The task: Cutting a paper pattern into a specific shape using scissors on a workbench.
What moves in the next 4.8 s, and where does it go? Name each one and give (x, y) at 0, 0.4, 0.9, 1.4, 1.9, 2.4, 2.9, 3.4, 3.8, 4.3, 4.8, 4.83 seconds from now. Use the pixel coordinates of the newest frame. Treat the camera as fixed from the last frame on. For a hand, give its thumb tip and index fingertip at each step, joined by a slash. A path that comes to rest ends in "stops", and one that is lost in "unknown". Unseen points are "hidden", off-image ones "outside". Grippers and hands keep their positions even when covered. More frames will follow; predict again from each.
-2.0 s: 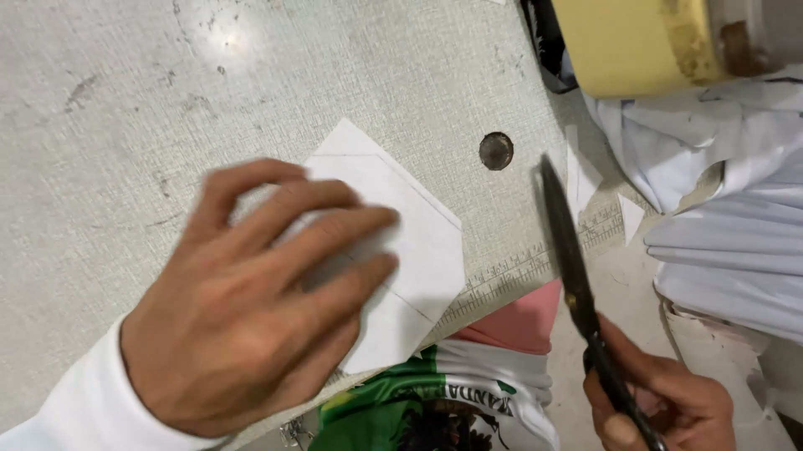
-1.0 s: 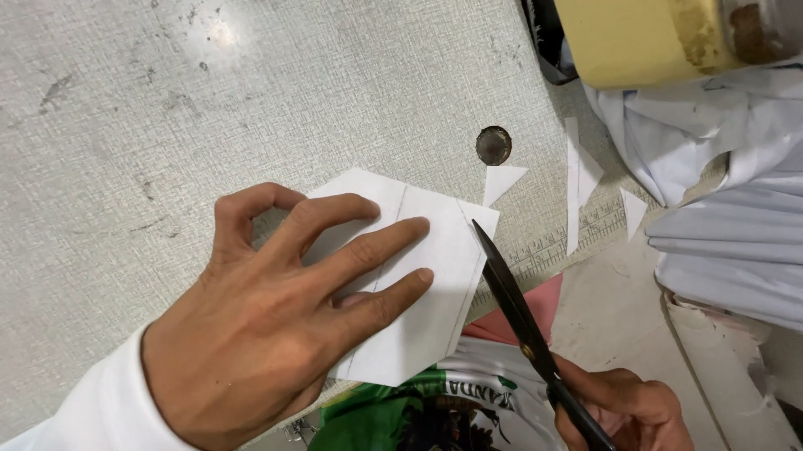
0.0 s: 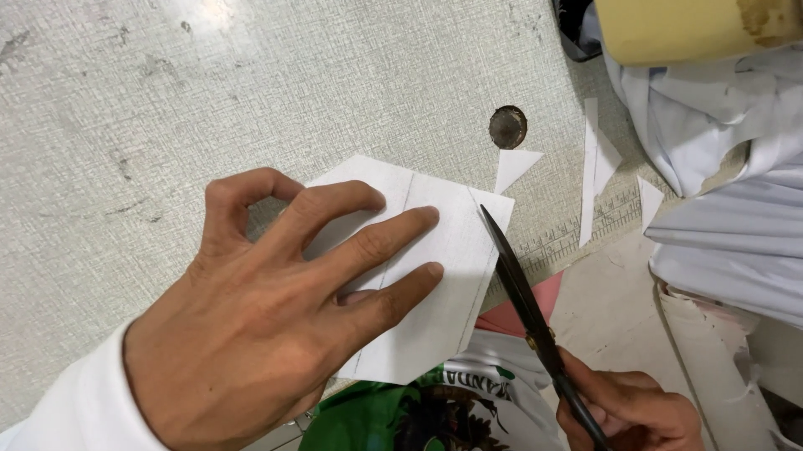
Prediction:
white paper pattern: (390, 268) (393, 268) (394, 269) (389, 270) (387, 270) (387, 273) (388, 273) (385, 279) (368, 270) (376, 265) stops
large black scissors: (541, 340) (543, 341) (548, 342) (543, 343) (540, 334) (538, 332) (532, 329) (528, 309) (562, 368) (540, 354) stops
left hand: (378, 284)/(426, 277) (381, 292)/(431, 276) (382, 286)/(429, 273) (379, 293)/(425, 277) (378, 293)/(423, 274) (381, 297)/(422, 280) (365, 299)/(427, 281) (345, 309)/(427, 276) (387, 301)/(382, 231) (397, 299)/(387, 222) stops
right hand: (583, 431)/(563, 346) (603, 444)/(571, 350) (590, 439)/(570, 351) (600, 438)/(571, 356) (593, 442)/(567, 337) (590, 425)/(568, 339) (582, 434)/(562, 341) (573, 429)/(555, 322) outside/(586, 376) (613, 441)/(565, 356) (594, 447)/(561, 353) (595, 447)/(560, 354)

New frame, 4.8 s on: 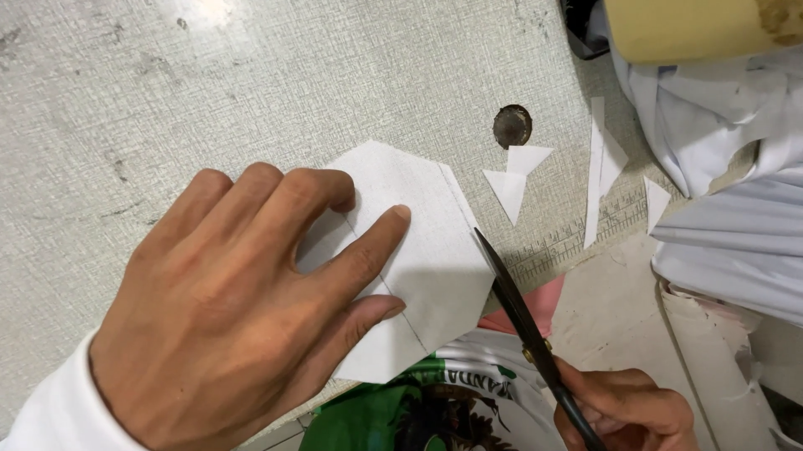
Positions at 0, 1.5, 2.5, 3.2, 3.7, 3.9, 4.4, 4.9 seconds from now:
large black scissors: (537, 351) (539, 353) (548, 354) (552, 359) (545, 352) (546, 349) (546, 353) (539, 343)
left hand: (401, 298)/(388, 223) (397, 303)/(389, 224) (406, 297)/(393, 223) (404, 307)/(401, 228) stops
right hand: (595, 448)/(561, 354) (587, 423)/(556, 354) (592, 424)/(563, 363) outside/(578, 363) (599, 447)/(568, 360) (596, 443)/(569, 356) (600, 438)/(567, 365) (588, 431)/(561, 342)

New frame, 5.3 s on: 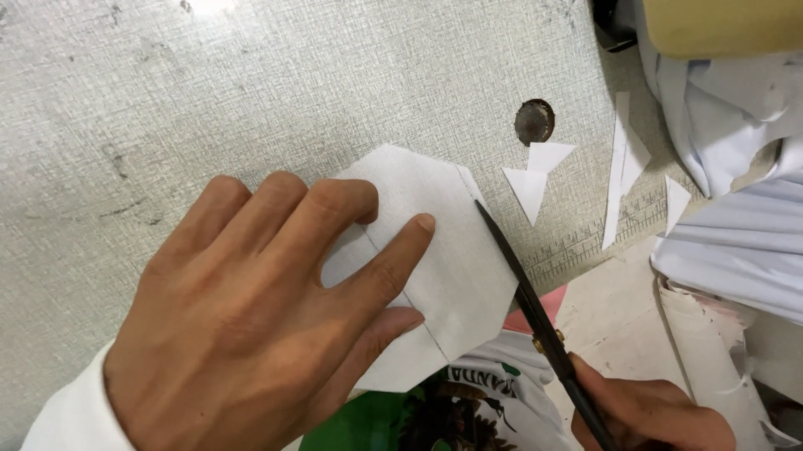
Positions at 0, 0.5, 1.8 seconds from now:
large black scissors: (548, 342) (543, 336) (540, 317)
right hand: (600, 432)/(566, 355) (635, 428)/(578, 341) (604, 430)/(573, 321)

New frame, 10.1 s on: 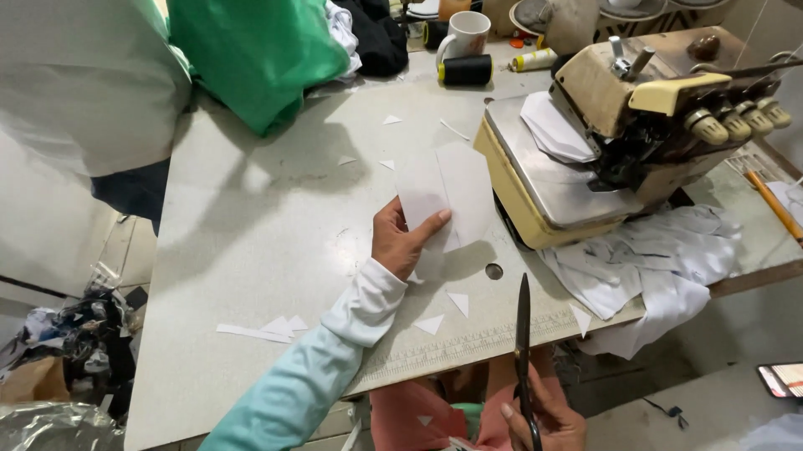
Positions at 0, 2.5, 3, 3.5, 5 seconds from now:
white paper pattern: (445, 198) (451, 198) (454, 201) (452, 214) (464, 223)
large black scissors: (522, 357) hidden hidden hidden outside
left hand: (447, 216)/(435, 198) (450, 217)/(435, 200) (451, 220)/(436, 203) (454, 232)/(437, 215) (458, 246)/(445, 227)

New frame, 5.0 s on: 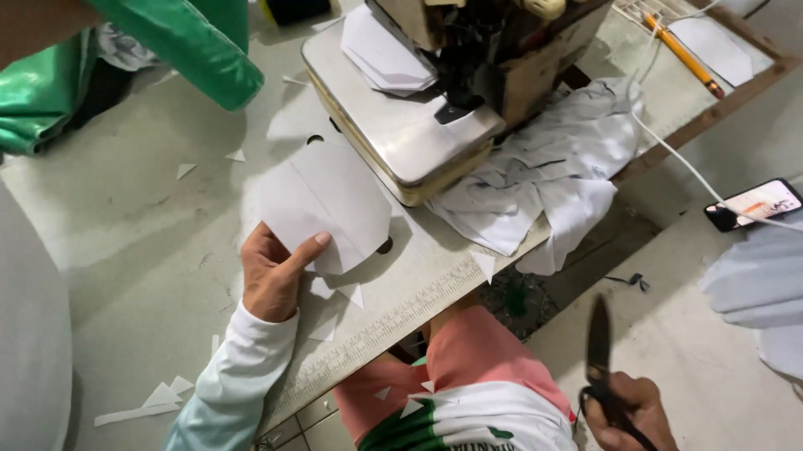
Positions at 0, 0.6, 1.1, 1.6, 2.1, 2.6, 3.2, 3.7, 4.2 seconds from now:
white paper pattern: (325, 205) (307, 198) (320, 202) (335, 209) (335, 209) (335, 208) (339, 208) (354, 218) (365, 225)
large black scissors: (598, 377) (539, 364) (500, 347) (483, 337) (483, 337) (488, 337) (485, 341) (484, 350) (471, 339)
left hand: (324, 237)/(309, 216) (308, 223)/(287, 203) (320, 231)/(303, 206) (335, 239)/(318, 214) (335, 239)/(316, 212) (334, 237)/(317, 209) (339, 239)/(321, 207) (353, 248)/(337, 207) (366, 256)/(350, 222)
right hand: (613, 406)/(605, 374) (546, 419)/(546, 354) (520, 415)/(513, 342) (510, 396)/(496, 336) (505, 398)/(496, 336) (507, 391)/(499, 333) (513, 391)/(496, 337) (509, 402)/(493, 348) (502, 398)/(485, 336)

